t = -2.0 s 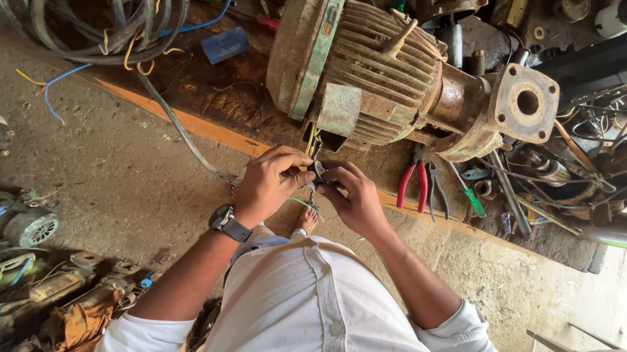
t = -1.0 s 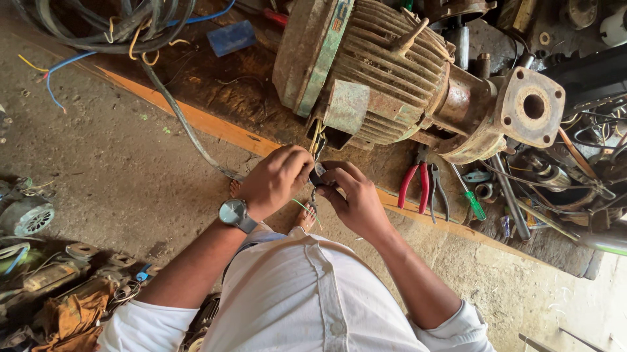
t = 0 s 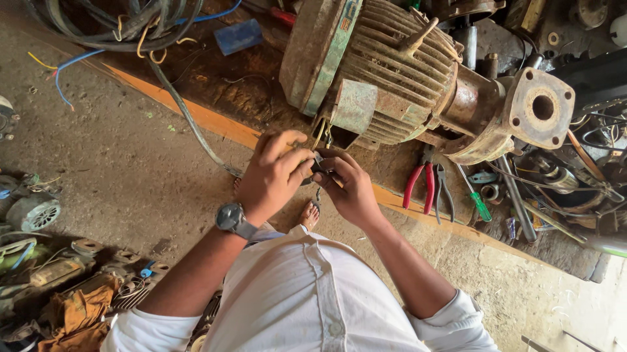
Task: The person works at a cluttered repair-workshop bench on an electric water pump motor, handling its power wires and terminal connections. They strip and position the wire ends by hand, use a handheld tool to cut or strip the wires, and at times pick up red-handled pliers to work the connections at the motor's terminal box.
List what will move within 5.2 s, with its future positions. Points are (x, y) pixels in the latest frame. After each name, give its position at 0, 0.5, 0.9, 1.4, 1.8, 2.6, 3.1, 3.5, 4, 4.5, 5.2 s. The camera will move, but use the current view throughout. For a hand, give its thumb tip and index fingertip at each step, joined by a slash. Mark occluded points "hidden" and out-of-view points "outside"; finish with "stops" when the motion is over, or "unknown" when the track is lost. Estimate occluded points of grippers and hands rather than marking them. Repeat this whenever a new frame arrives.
black electrical tape roll: (318, 165) (315, 168) (314, 170) (320, 171) (324, 161) (304, 141) (278, 111) (283, 109) (284, 131) (286, 112) (287, 119)
grey power cable with coloured cores: (225, 166) (223, 167) (224, 168) (227, 169) (222, 167) (210, 161) (196, 154) (198, 154) (191, 157) (193, 152) (198, 153)
thin green wire: (311, 223) (311, 223) (311, 223) (311, 223) (290, 206) (262, 208) (256, 209) (251, 210) (245, 212) (229, 190) (204, 156)
yellow motor lead wires: (321, 134) (321, 132) (321, 138) (324, 136) (318, 130) (308, 119) (304, 115) (300, 111) (296, 114) hidden hidden
left hand: (307, 161)/(306, 153) (308, 165)/(309, 158) (296, 151)/(301, 153) (309, 161)/(304, 158) (310, 146)/(303, 140) (292, 127)/(288, 124) (280, 131)/(275, 126) (284, 125)/(277, 114) (274, 130)/(270, 116) (277, 137)/(274, 123) (282, 136)/(281, 97)
right hand: (314, 176)/(318, 169) (313, 182)/(318, 173) (318, 186)/(320, 176) (322, 187)/(325, 178) (333, 166)/(326, 168) (306, 145)/(302, 140) (290, 123)/(292, 113) (300, 140)/(309, 139) (291, 143)/(299, 137) (296, 123)/(295, 102) (302, 132)/(300, 120)

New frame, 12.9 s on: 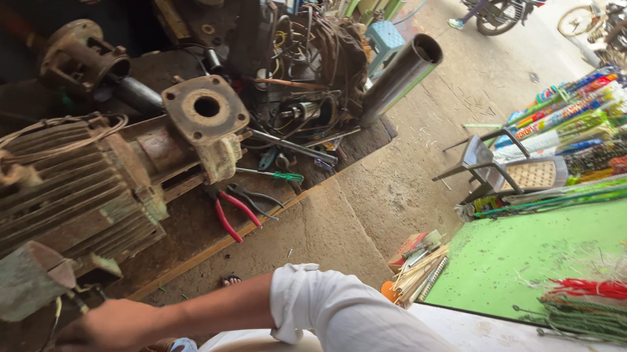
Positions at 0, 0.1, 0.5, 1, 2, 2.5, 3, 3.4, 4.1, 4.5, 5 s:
black electrical tape roll: hidden hidden (39, 348) (58, 345) (59, 321) (39, 315) (66, 319) (39, 310) (45, 309) (40, 314) (67, 292)
yellow motor lead wires: (58, 310) (53, 312) (71, 300) (92, 287) (74, 293) (76, 288) (78, 284) (77, 284) (74, 284) (72, 285) hidden
right hand: outside/(43, 346) outside (39, 348)/(39, 326) (99, 334)/(95, 337) (80, 331)/(81, 313) (72, 301)/(63, 303) (88, 323)/(96, 317) (80, 300)/(66, 292) (71, 303)/(66, 292) (79, 324)/(73, 306) (92, 281)/(91, 281)

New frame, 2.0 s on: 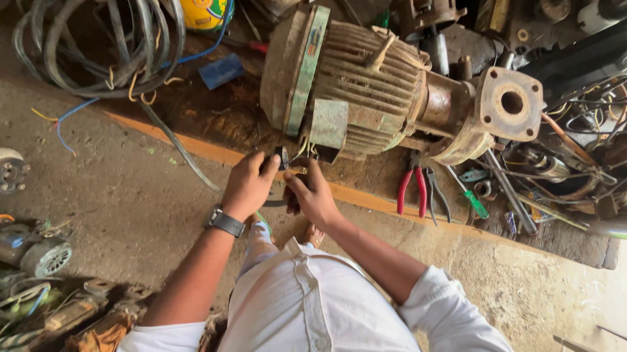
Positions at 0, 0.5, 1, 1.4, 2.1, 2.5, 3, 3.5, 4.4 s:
black electrical tape roll: (281, 158) (286, 147) (286, 161) (285, 144) (285, 146) (280, 146) (298, 147) (285, 146) (285, 167)
thin green wire: (252, 219) (251, 219) (274, 225) (252, 234) (269, 230) (278, 229) hidden hidden (282, 209)
left hand: (277, 158)/(265, 167) (276, 160)/(272, 157) (282, 159)/(273, 159) (287, 160)/(276, 160) (290, 161)/(280, 157) (290, 148)/(281, 152) (288, 159)/(279, 155) (287, 163)/(281, 154) (278, 154)/(280, 173)
right hand: (287, 175)/(292, 165) (305, 156)/(298, 152) (291, 174)/(292, 175) (304, 159)/(300, 146) (298, 155)/(297, 146) (290, 171)/(291, 157) (314, 153)/(310, 152) (306, 170)/(294, 150) (314, 168)/(298, 153)

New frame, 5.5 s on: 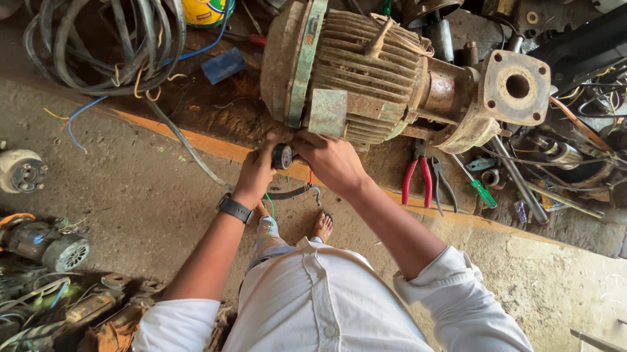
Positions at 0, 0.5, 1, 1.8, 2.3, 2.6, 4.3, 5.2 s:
black electrical tape roll: (282, 156) (275, 142) hidden hidden hidden (284, 227) (380, 170) (380, 170)
grey power cable with coloured cores: (220, 181) (219, 177) (218, 176) (222, 177) (224, 177) (216, 170) (176, 190) (176, 190)
thin green wire: (270, 202) (226, 189) (259, 211) (271, 210) (278, 204) hidden hidden (211, 169)
yellow motor lead wires: hidden hidden hidden hidden hidden (303, 149) (267, 153) (267, 153)
left hand: (269, 137)/(280, 162) (290, 155)/(279, 144) (287, 154)/(285, 148) (287, 157)/(275, 155) (280, 153)/(278, 153) (297, 150)/(292, 158) unknown
right hand: (301, 157)/(295, 147) (295, 156)/(293, 144) (301, 160)/(305, 150) (279, 176)/(291, 167) (296, 182)/(287, 179) (320, 253)/(295, 235) (340, 242)/(339, 238) (356, 257)/(357, 253)

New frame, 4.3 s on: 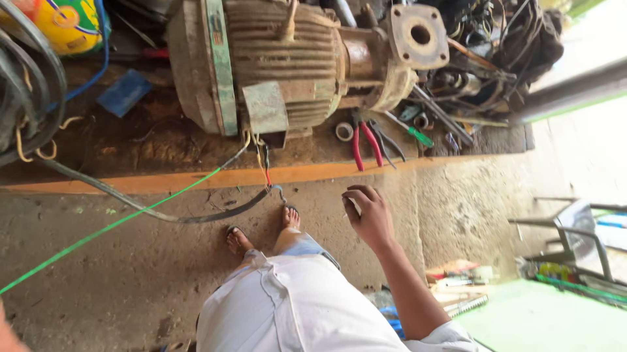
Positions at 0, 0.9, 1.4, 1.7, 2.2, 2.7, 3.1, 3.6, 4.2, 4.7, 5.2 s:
grey power cable with coloured cores: (167, 217) (167, 217) (186, 215) (169, 209) (146, 212) (133, 213) (135, 213) (132, 214) stops
thin green wire: hidden (190, 184) (209, 179) stops
yellow motor lead wires: (251, 143) (251, 143) (267, 141) (259, 136) (246, 140) (239, 141) stops
right hand: (349, 201)/(347, 198) (369, 208)/(368, 204) (328, 175)/(326, 157) (286, 165)/(277, 148) (268, 159)/(265, 161) (259, 170)/(248, 151) (262, 162)/(259, 163) (258, 163)/(258, 157) (257, 170)/(252, 153) (267, 162)/(263, 158) (259, 166)/(259, 166)

